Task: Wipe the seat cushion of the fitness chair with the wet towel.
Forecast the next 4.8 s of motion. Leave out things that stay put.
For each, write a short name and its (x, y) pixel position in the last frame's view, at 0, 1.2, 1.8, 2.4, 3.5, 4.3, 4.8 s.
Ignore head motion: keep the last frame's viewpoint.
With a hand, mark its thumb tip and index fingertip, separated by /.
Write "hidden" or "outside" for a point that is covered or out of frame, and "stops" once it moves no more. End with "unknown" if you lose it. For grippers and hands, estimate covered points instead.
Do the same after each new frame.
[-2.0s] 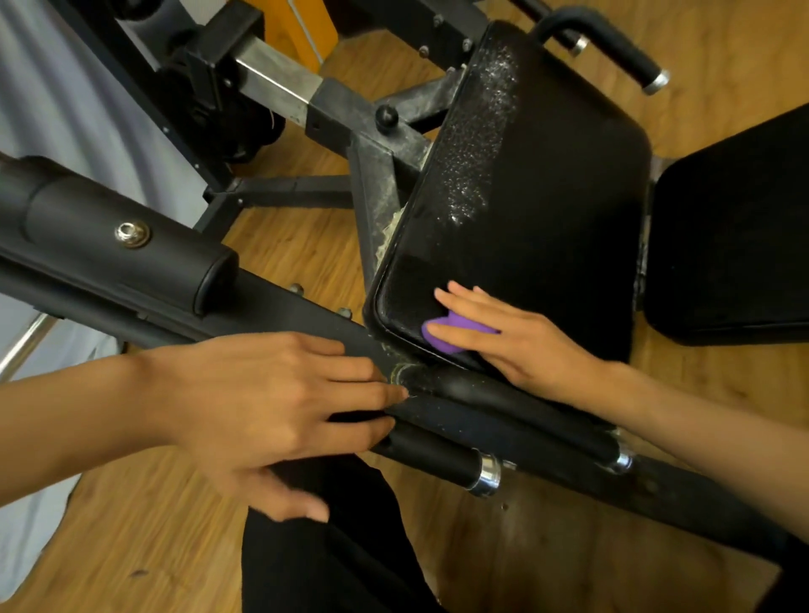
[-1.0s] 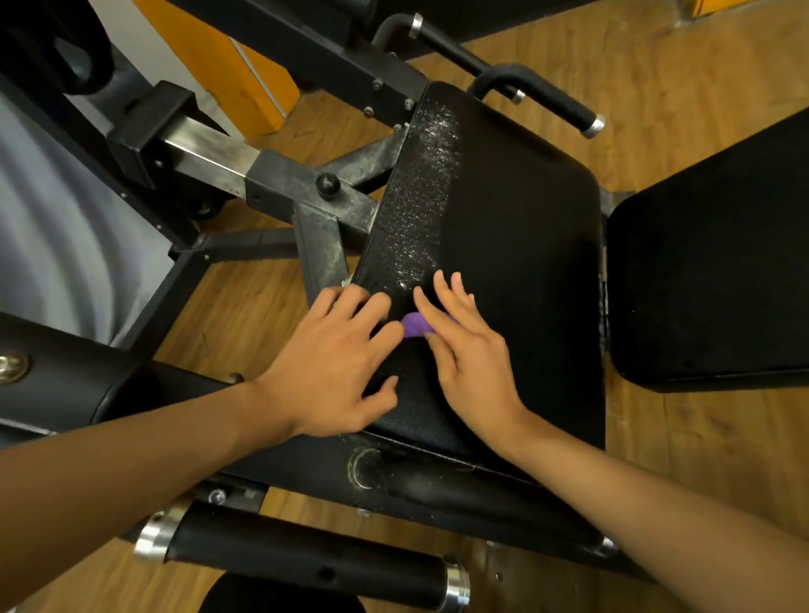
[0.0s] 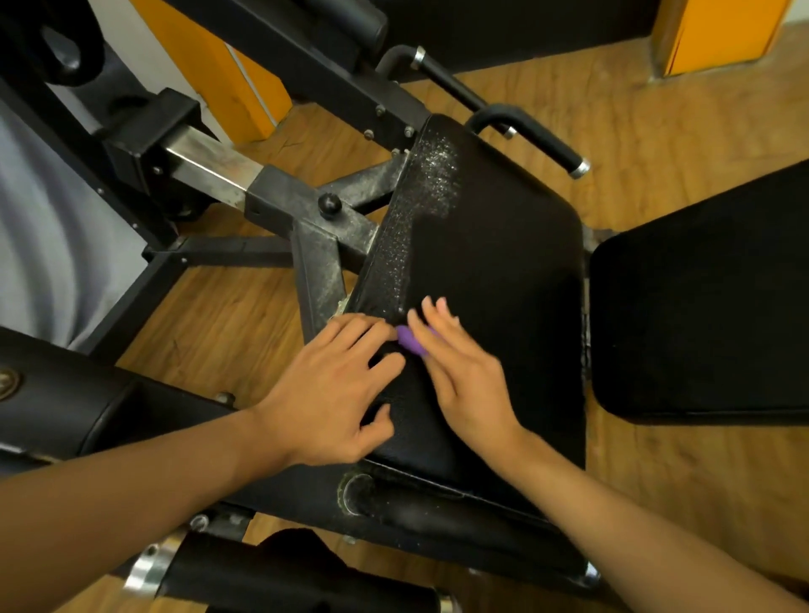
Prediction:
small purple towel: (413, 340) (423, 285) (459, 123) (422, 277) (429, 229) (432, 109) (383, 247)
right hand: (425, 351)/(415, 311) (439, 299)/(430, 258) (460, 140)/(454, 139) (436, 299)/(426, 249) (446, 253)/(434, 216) (439, 121)/(433, 121) (403, 268)/(379, 239)

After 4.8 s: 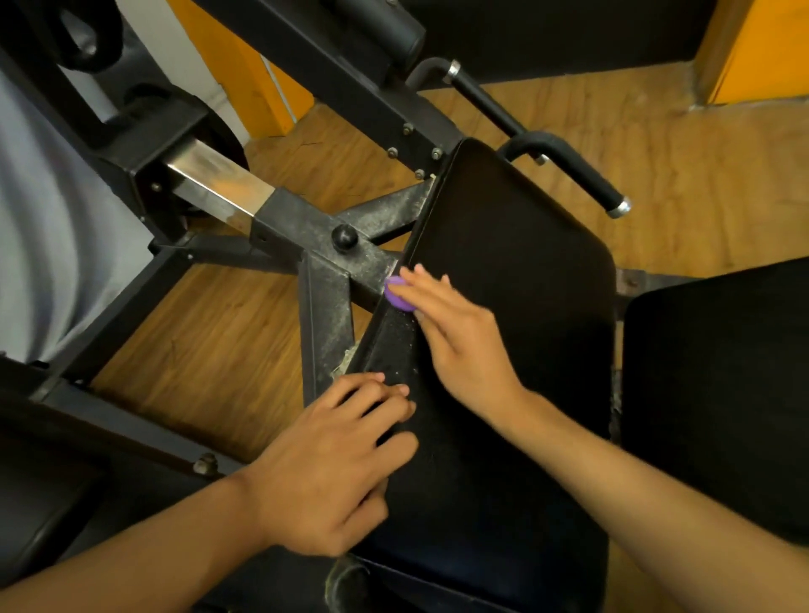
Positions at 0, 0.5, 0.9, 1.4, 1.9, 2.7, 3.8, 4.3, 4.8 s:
small purple towel: (401, 293) (454, 155) (446, 171) (406, 318) (460, 143) (409, 300) (339, 424) (326, 433) (363, 332)
left hand: (379, 492)/(395, 458) (384, 494)/(400, 457) (384, 486)/(399, 453) (384, 489)/(399, 458) (382, 490)/(397, 455) (395, 487)/(394, 449) outside outside outside
right hand: (421, 318)/(398, 284) (468, 171)/(455, 143) (459, 187)/(446, 161) (437, 340)/(412, 296) (474, 150)/(460, 134) (430, 324)/(412, 285) (376, 423)/(328, 401) (353, 433)/(313, 420) (388, 327)/(358, 340)

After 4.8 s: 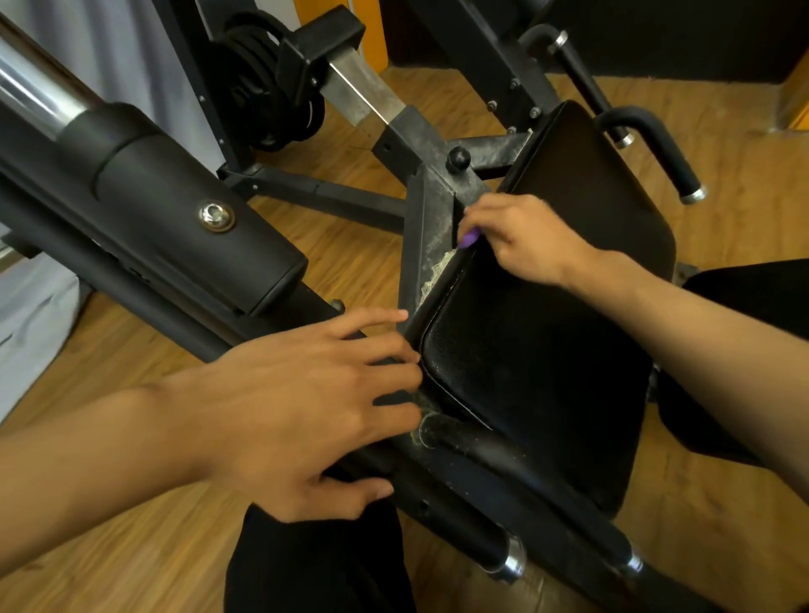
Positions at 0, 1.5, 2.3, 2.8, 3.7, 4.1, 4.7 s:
small purple towel: (470, 236) (471, 242) (458, 245) (455, 259) (484, 217) (532, 130) (492, 199)
left hand: (394, 477)/(398, 422) (479, 394)/(522, 372) (482, 398)/(517, 371) (477, 402)/(518, 360) (476, 401)/(518, 350) stops
right hand: (494, 235)/(463, 243) (499, 241)/(470, 232) (471, 235)/(449, 249) (467, 243)/(444, 259) (491, 209)/(479, 222) (538, 116)/(532, 128) (492, 188)/(493, 202)

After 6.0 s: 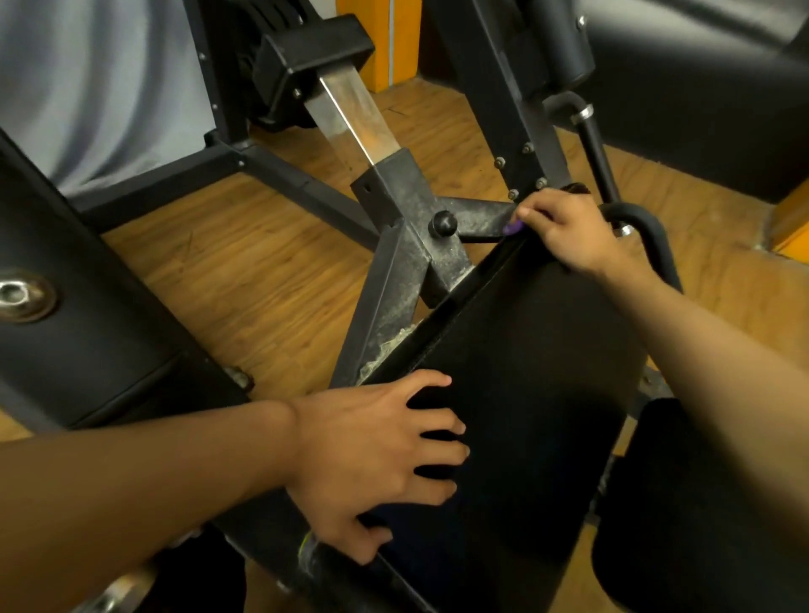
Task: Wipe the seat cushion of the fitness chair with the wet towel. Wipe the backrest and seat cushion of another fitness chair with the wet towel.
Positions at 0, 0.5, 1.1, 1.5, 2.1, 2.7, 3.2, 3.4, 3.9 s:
small purple towel: (516, 225) (427, 328) (524, 289) outside hidden hidden hidden hidden hidden
left hand: (389, 530)/(452, 472) (389, 533)/(447, 476) (387, 529)/(433, 472) unknown
right hand: (518, 212)/(509, 227) (438, 333)/(424, 327) (529, 295)/(516, 286) outside unknown

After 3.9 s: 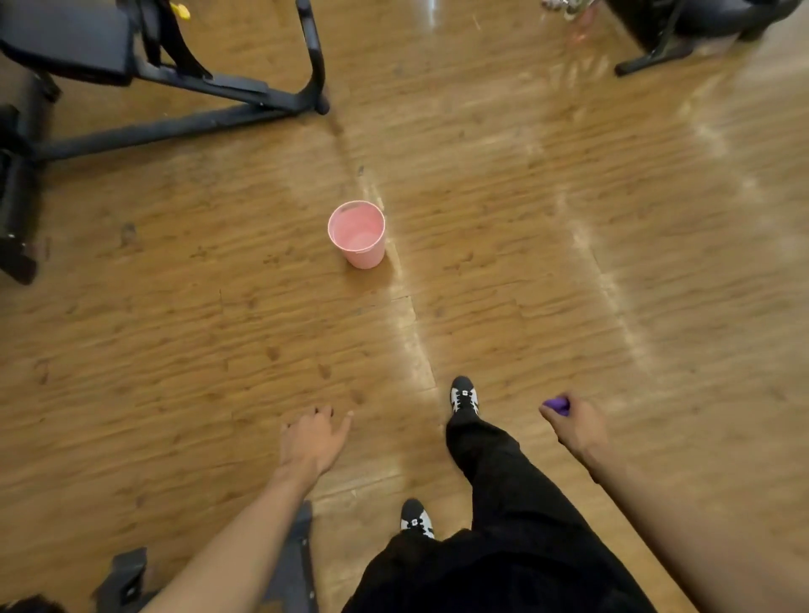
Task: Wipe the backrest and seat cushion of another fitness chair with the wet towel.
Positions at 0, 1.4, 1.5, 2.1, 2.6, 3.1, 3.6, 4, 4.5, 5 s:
small purple towel: (557, 406) (443, 11) outside outside outside outside outside outside outside outside
left hand: (349, 410)/(331, 414) (323, 69)/(322, 86) (313, 48)/(313, 66) outside/(234, 16) outside outside outside outside outside outside
right hand: (542, 409)/(550, 412) (435, 18)/(441, 16) (419, 1)/outside outside outside outside outside outside outside outside

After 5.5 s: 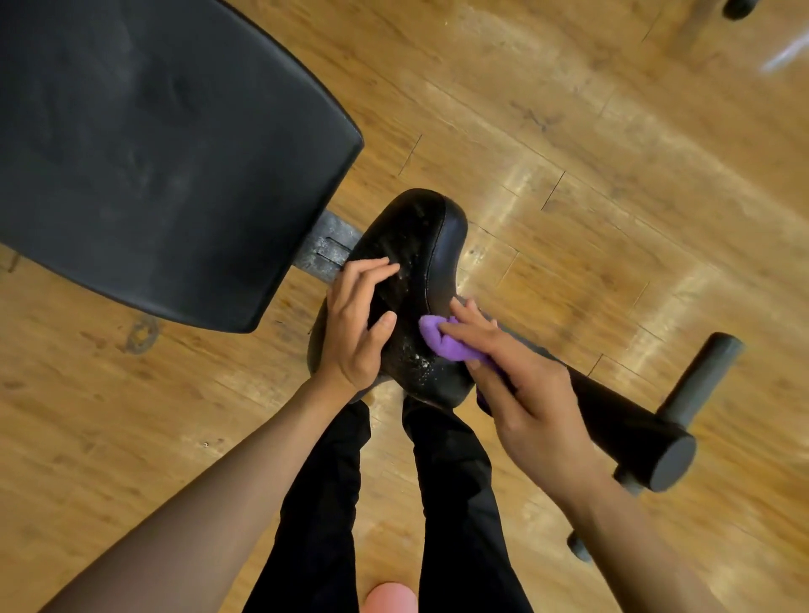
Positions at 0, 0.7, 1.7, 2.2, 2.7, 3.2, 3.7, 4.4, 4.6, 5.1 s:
small purple towel: (450, 339) (423, 324) (425, 358) (432, 334) (407, 363) (391, 347) (324, 387) (360, 371) (362, 377) (369, 348)
left hand: (389, 293)/(394, 264) (393, 295)/(398, 268) (394, 301)/(402, 272) (378, 320)/(401, 266) (369, 321)/(399, 269) stops
right hand: (471, 362)/(446, 325) (431, 351)/(427, 309) (421, 379)/(450, 334) (439, 350)/(454, 325) (401, 370)/(399, 352) (397, 357)/(395, 338) (328, 394)/(320, 375) (359, 383)/(372, 356) (363, 381)/(363, 368) (378, 363)/(374, 345)

